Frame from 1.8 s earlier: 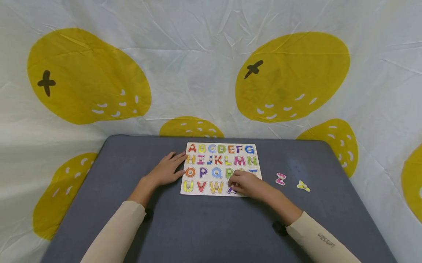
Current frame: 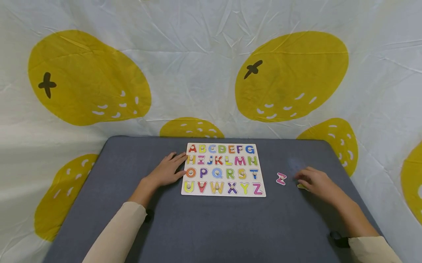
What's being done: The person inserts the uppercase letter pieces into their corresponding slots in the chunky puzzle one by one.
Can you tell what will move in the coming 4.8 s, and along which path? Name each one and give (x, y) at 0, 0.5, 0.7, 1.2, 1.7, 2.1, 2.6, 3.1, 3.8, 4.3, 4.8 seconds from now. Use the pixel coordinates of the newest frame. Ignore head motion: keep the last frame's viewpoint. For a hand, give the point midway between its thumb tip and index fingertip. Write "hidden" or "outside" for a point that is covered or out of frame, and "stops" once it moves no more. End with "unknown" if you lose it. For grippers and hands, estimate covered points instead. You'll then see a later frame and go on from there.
yellow letter Y puzzle piece: (302, 186) (302, 187) (302, 186) (289, 178) (265, 181) (251, 186) (244, 187) stops
right hand: (302, 182) (308, 187) (308, 189) (297, 181) (271, 183) (257, 188) (249, 190) (248, 190) (249, 189) (271, 180) (286, 179)

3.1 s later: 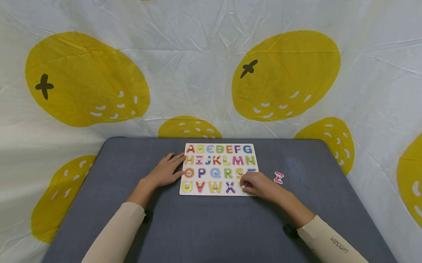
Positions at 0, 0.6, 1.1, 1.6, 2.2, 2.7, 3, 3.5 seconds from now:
pink letter Z puzzle piece: (278, 178) (278, 178) (278, 178) (278, 178) (278, 178) (266, 178) (261, 181) hidden
right hand: (246, 189) (247, 188) (269, 179) (283, 177) (283, 178) (273, 181) (266, 184) unknown

